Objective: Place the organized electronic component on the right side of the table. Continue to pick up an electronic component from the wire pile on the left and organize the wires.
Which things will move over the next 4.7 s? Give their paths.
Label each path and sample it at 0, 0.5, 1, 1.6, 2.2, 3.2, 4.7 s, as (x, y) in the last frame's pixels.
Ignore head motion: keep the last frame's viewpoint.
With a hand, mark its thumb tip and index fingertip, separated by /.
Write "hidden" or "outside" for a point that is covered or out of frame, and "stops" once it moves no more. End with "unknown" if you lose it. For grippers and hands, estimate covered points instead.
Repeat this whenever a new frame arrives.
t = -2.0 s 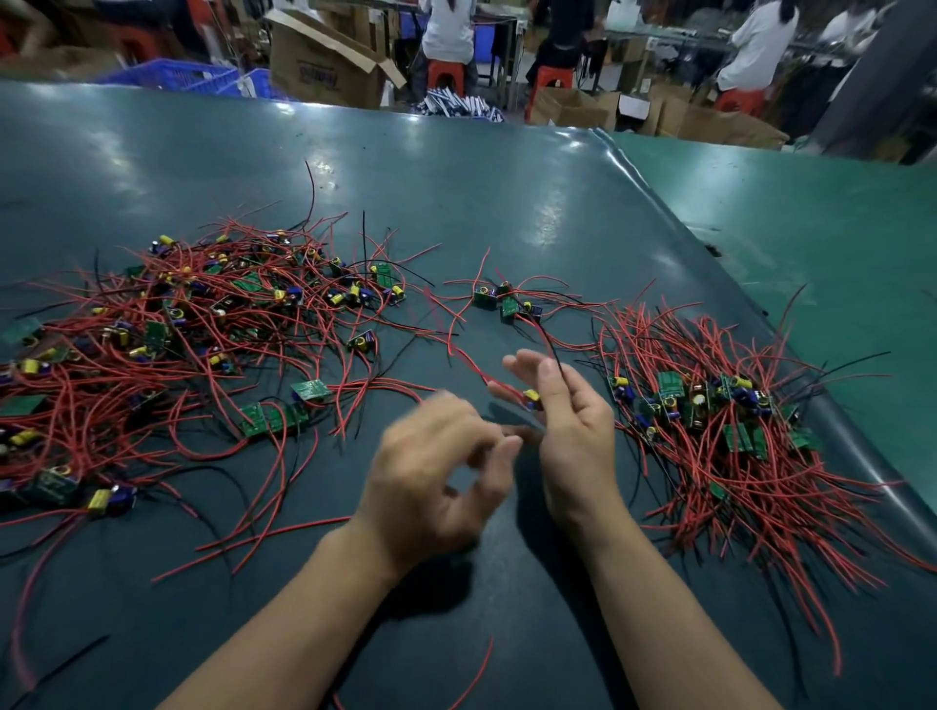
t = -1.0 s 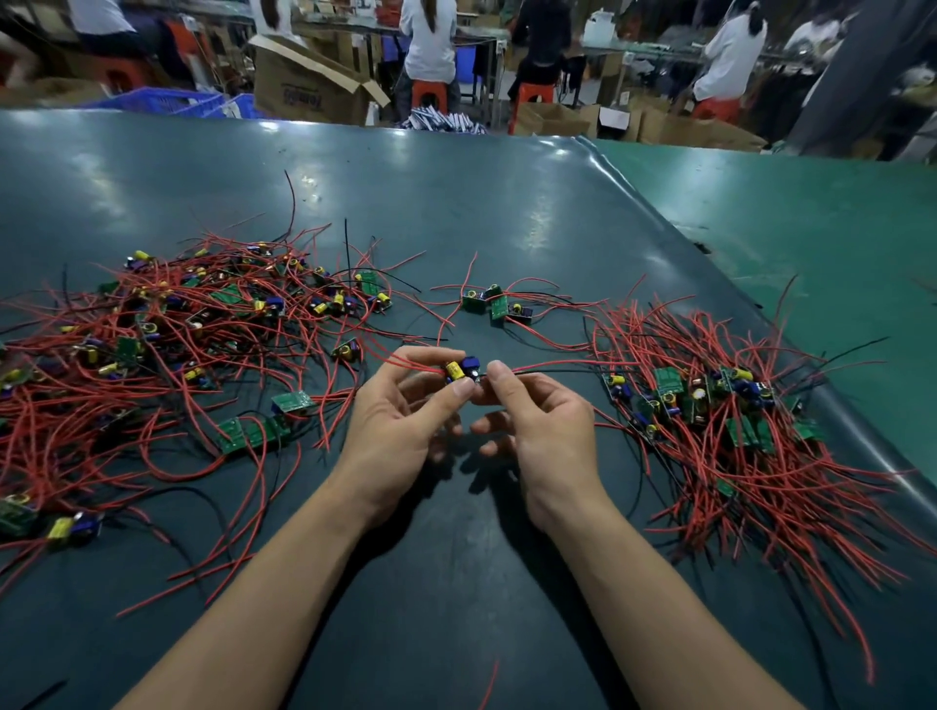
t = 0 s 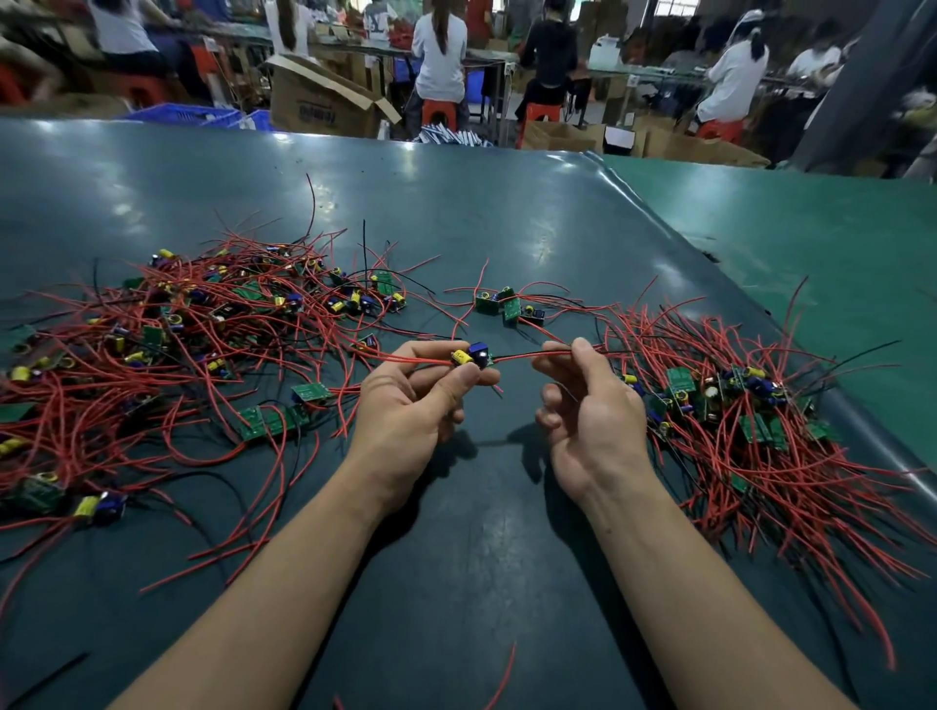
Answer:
small green circuit board with red and black wires: (471, 356) (402, 333) (460, 365) (476, 369) (497, 378) (699, 406) (699, 406)
small green circuit board with red and black wires: (310, 394) (310, 394) (310, 394) (310, 394) (310, 394) hidden (488, 372)
left hand: (475, 368)/(467, 352) (411, 336)/(392, 324) (463, 370)/(467, 323) (477, 372)/(464, 345) (497, 383)/(487, 354) (344, 363)/(316, 355) (480, 386)/(475, 372)
right hand: (572, 342)/(545, 353) (573, 353)/(569, 354) (500, 357)/(483, 346) (584, 328)/(577, 338) (624, 332)/(622, 325) (664, 343)/(619, 359) (507, 367)/(495, 356)

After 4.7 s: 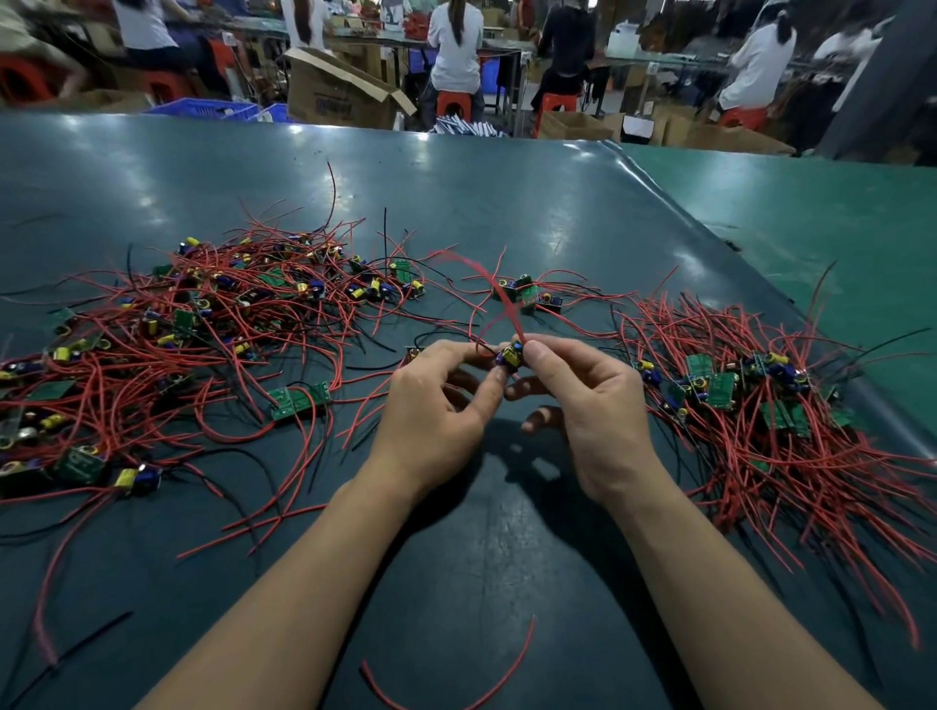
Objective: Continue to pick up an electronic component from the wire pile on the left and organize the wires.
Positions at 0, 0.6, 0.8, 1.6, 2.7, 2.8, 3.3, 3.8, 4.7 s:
small green circuit board with red and black wires: (509, 354) (504, 350) (495, 353) (483, 350) (509, 357) (509, 356) (501, 362) (495, 358) (516, 381)
left hand: (502, 368)/(496, 355) (459, 331)/(478, 344) (503, 359)/(498, 352) (491, 353)/(484, 359) (502, 375)/(491, 348) (502, 371)/(497, 329) (497, 373)/(489, 350) (497, 368)/(486, 349) (513, 391)/(509, 372)
right hand: (529, 349)/(517, 339) (548, 341)/(556, 351) (541, 339)/(551, 351) (614, 338)/(629, 329) (530, 343)/(510, 338) (528, 343)/(516, 344) (528, 343)/(537, 364) (538, 341)/(536, 366) (612, 339)/(626, 332)

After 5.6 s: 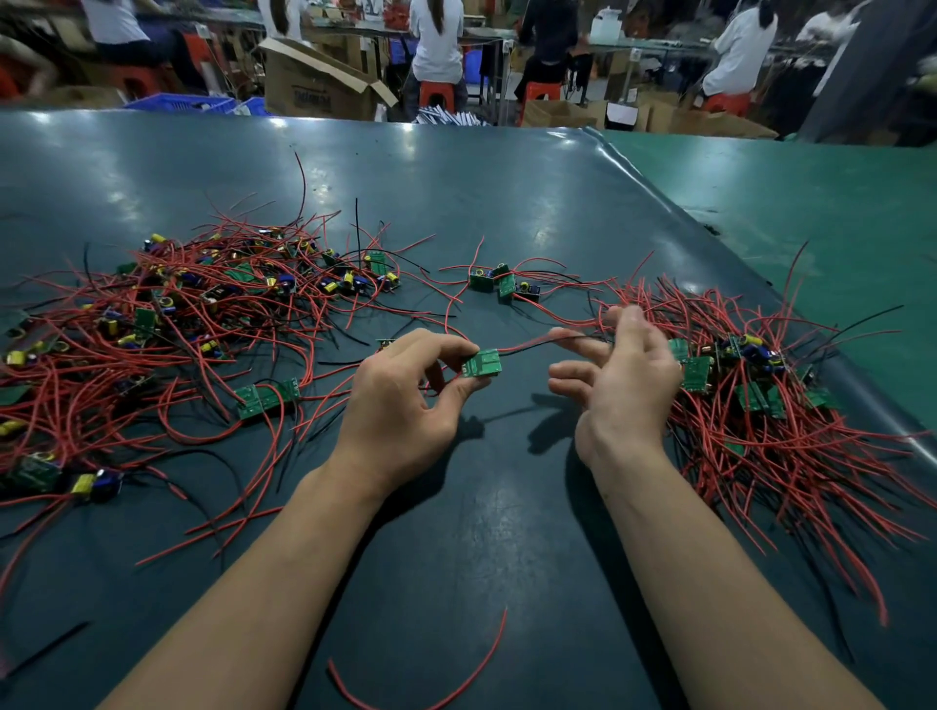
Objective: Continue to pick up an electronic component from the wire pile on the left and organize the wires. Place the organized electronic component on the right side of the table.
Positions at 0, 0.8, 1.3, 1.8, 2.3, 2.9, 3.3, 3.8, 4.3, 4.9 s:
small green circuit board with red and black wires: (482, 363) (475, 357) (510, 350) (586, 351) (668, 352) stops
small green circuit board with red and black wires: (387, 344) (387, 344) (387, 344) (387, 344) (400, 310) (516, 334) (470, 364) (473, 364) (477, 366) (459, 352)
left hand: (477, 375)/(471, 352) (469, 365)/(462, 342) (463, 358)/(458, 330) (371, 341)/(345, 322) (376, 337)/(376, 330) (462, 348)/(453, 339) (470, 372)/(477, 335) (468, 372)/(466, 356) (487, 377)/(469, 366) (468, 359)/(452, 351)
right hand: (628, 305)/(603, 314) (643, 300)/(615, 312) (513, 322)/(515, 359) (667, 307)/(644, 314) (569, 320)/(551, 326) (530, 326)/(512, 321) (482, 359)/(489, 356) (480, 351)/(480, 361) (524, 327)/(521, 339) (630, 308)/(624, 317)

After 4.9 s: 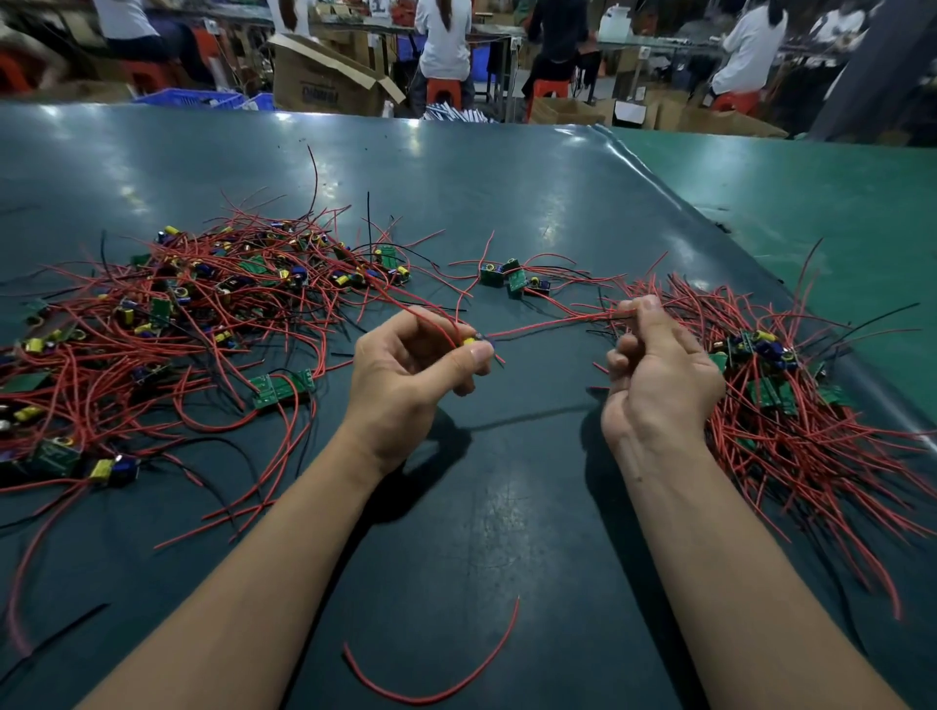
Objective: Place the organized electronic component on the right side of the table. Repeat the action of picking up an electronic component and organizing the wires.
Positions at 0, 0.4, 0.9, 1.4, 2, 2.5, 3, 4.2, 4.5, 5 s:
small green circuit board with red and black wires: (473, 343) (459, 328) (477, 340) (484, 343) (482, 350) (474, 345) (524, 338) hidden hidden hidden
small green circuit board with red and black wires: hidden hidden hidden hidden hidden hidden hidden (364, 380) (455, 376) (520, 320)
left hand: (482, 350)/(466, 342) (465, 336)/(458, 310) (481, 351)/(479, 321) (481, 353)/(479, 322) (486, 358)/(479, 333) (478, 350)/(468, 323) (460, 339)/(460, 319) (343, 281)/(336, 276) (429, 306)/(431, 293) (496, 337)/(511, 368)
right hand: (643, 302)/(638, 310) (483, 339)/(478, 327) (510, 319)/(515, 323) (523, 324)/(504, 331) (604, 298)/(607, 275) (693, 306)/(679, 299) (525, 317)/(516, 369) (511, 334)/(502, 353) (445, 396)/(450, 355) (527, 328)/(526, 297)

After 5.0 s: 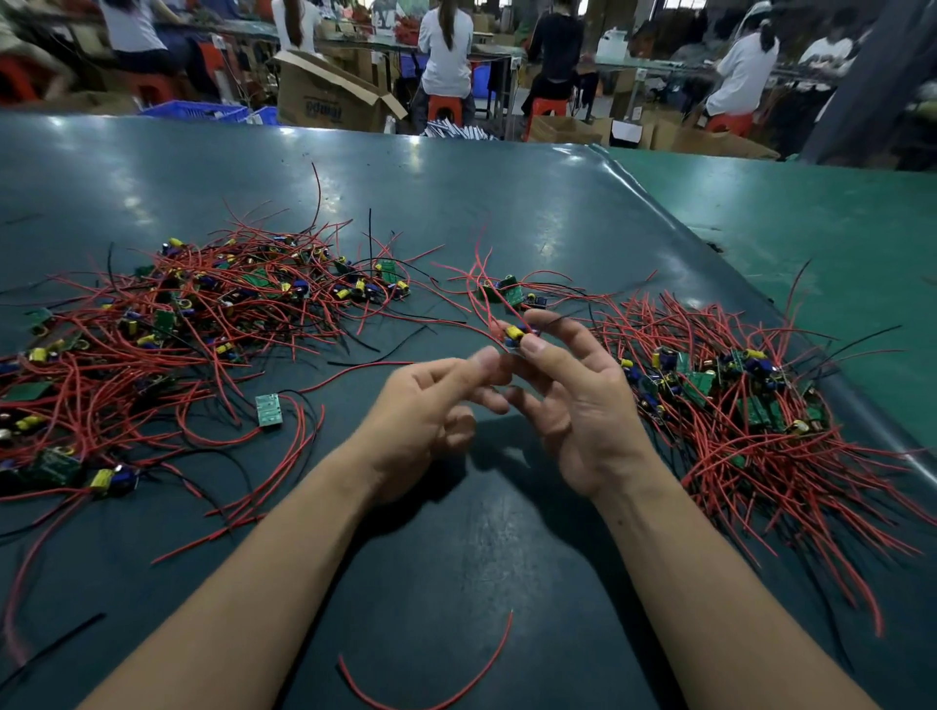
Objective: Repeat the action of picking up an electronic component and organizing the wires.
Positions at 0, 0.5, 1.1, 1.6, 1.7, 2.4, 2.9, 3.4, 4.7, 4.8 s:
small green circuit board with red and black wires: (517, 338) (484, 368) (484, 372) (490, 368) (486, 366) (481, 363) (480, 367) (474, 364) (472, 351) (467, 350)
left hand: (493, 355)/(507, 384) (483, 362)/(479, 365) (467, 363)/(458, 362) (476, 369)/(452, 360) (471, 363)/(456, 350) (481, 375)/(458, 361) (476, 381)/(453, 369) (469, 379)/(443, 367) (469, 367)/(447, 353) (465, 365)/(444, 349)
right hand: (523, 347)/(522, 316) (490, 364)/(495, 362) (549, 366)/(557, 338) (503, 359)/(503, 362) (510, 351)/(502, 360) (512, 363)/(503, 379) (553, 347)/(553, 360) (599, 345)/(596, 332) (588, 328)/(575, 339) (598, 330)/(586, 342)

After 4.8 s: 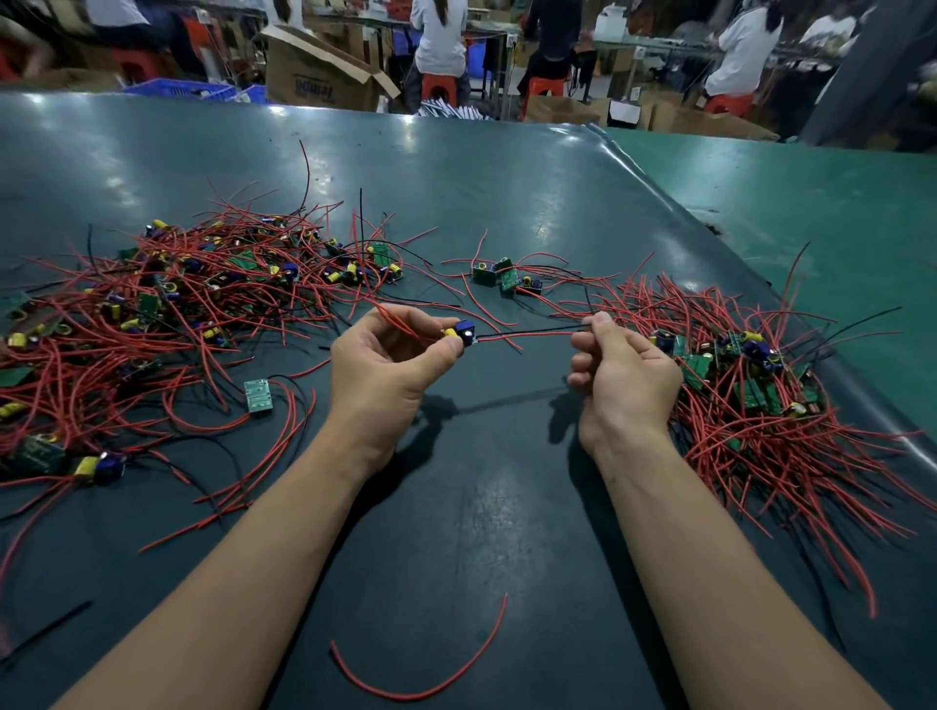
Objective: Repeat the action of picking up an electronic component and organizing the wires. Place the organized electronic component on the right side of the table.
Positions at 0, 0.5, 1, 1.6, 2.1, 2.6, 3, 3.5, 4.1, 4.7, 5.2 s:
small green circuit board with red and black wires: (460, 334) (442, 306) (434, 358) (450, 388) (468, 394) (467, 405) (459, 408) (448, 389) (480, 366) (550, 332) (486, 373)
left hand: (458, 350)/(436, 333) (431, 315)/(415, 294) (443, 309)/(466, 344) (484, 350)/(501, 369) (494, 353)/(500, 383) (503, 368)/(510, 392) (498, 378)/(488, 408) (488, 352)/(478, 383) (497, 376)/(501, 340) (472, 436)/(519, 412) (501, 393)/(496, 408)
right hand: (593, 313)/(581, 325) (567, 333)/(564, 337) (494, 318)/(461, 358) (490, 333)/(484, 372) (488, 355)/(479, 354) (487, 345)/(467, 364) (529, 319)/(522, 329) (604, 302)/(584, 317) (501, 324)/(490, 328) (576, 293)/(566, 293) (509, 329)/(510, 340)

